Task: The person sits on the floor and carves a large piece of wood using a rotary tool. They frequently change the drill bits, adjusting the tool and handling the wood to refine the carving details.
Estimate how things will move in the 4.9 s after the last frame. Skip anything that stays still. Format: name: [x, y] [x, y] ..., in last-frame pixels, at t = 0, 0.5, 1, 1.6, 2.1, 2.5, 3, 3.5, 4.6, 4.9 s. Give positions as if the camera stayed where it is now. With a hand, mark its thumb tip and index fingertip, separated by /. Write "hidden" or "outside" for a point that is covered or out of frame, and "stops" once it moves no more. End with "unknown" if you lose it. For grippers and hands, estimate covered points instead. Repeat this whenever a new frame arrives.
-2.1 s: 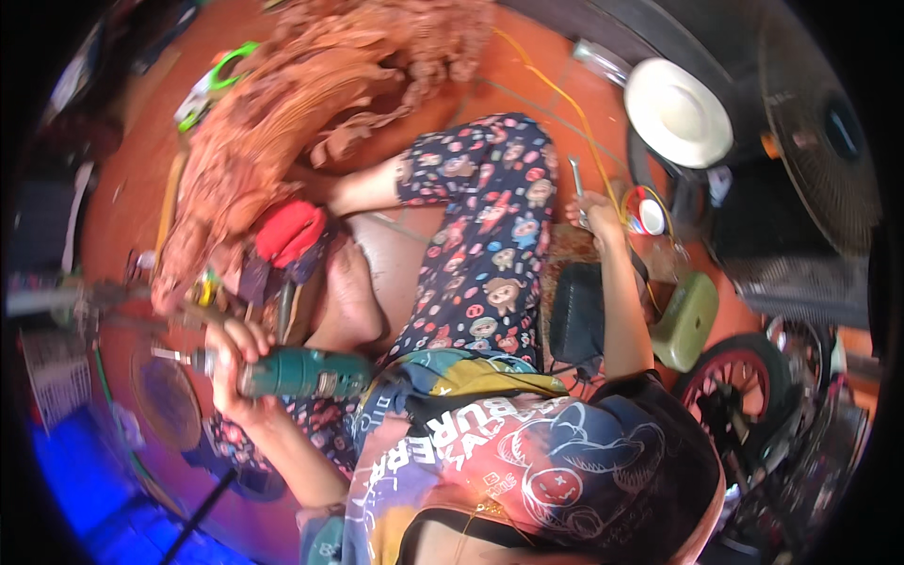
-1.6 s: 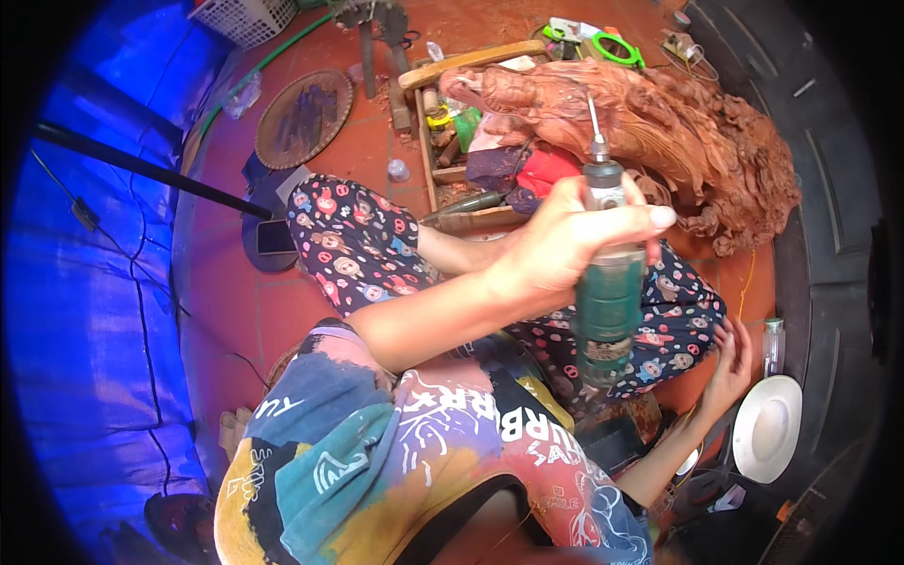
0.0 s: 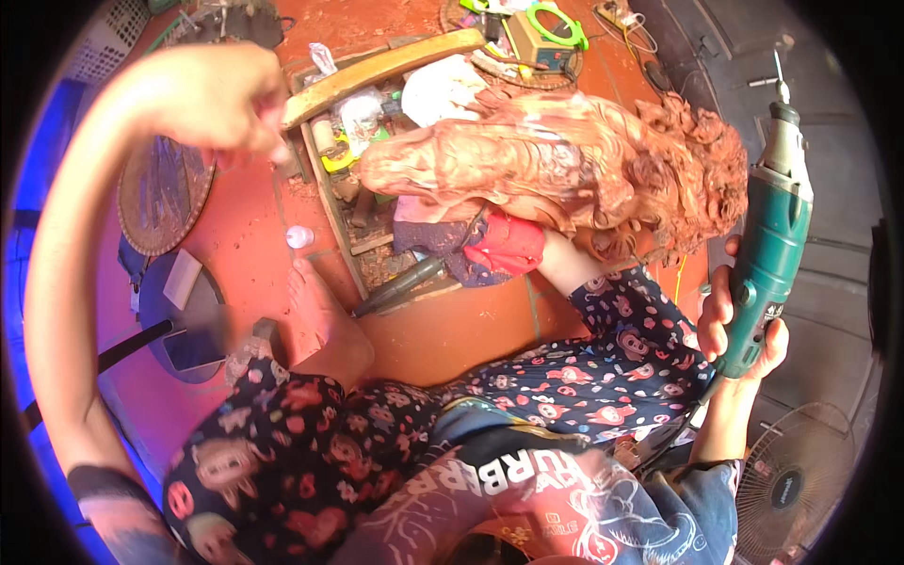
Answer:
teal rotary tool: [770, 247] [754, 284] [732, 302] [705, 275] [705, 266] [723, 268] [710, 280] [709, 310] [703, 326] [685, 322]
small white plastic bottle: [298, 237] [298, 237] [298, 237] [298, 237] [298, 237] [293, 239] [286, 241] [272, 199] [132, 255] [154, 237]
metal stand with cross base: [271, 105] [271, 105] [271, 105] [267, 104] [291, 52] [332, 12] outside stops
left hand: [271, 156]/[247, 147] [121, 177]/[104, 182] [150, 187]/[134, 196] [304, 161]/[263, 127] [298, 94]/[287, 74] [348, 42]/[343, 30] [280, 247]/[297, 229] [248, 193]/[261, 180] [126, 239]/[126, 248] [144, 225]/[145, 234]
right hand: [781, 324]/[730, 233] [762, 351]/[711, 269] [745, 351]/[700, 288] [718, 314]/[678, 270] [718, 312]/[680, 277] [734, 306]/[698, 272] [718, 325]/[683, 271] [706, 358]/[683, 299] [694, 381]/[676, 313] [675, 392]/[654, 320]

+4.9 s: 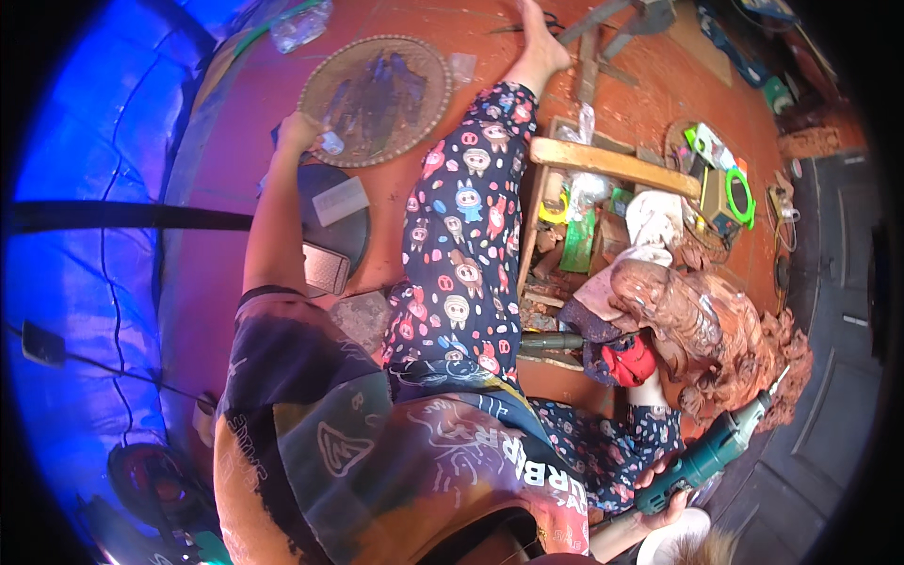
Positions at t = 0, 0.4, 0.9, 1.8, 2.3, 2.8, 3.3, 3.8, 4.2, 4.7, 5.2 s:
teal rotary tool: [709, 455] [704, 449] [677, 503] [715, 467] [711, 471] [686, 524] [673, 518] [661, 553] [642, 524] [685, 479] [680, 454]
left hand: [326, 125]/[320, 132] [362, 96]/[349, 74] [680, 519]/[705, 510] [703, 450]/[746, 454] [697, 475]/[740, 460] [683, 509]/[724, 511] [661, 514]/[713, 497] [658, 521]/[702, 523] [644, 514]/[671, 513] [688, 474]/[705, 468] [694, 457]/[706, 443]
right hand: [681, 496]/[691, 445] [676, 500]/[676, 449] outside/[665, 523] [662, 541]/[688, 499] [453, 531]/[439, 539] [475, 555]/[472, 557] outside outside outside [670, 560]/outside [657, 522]/[659, 531]

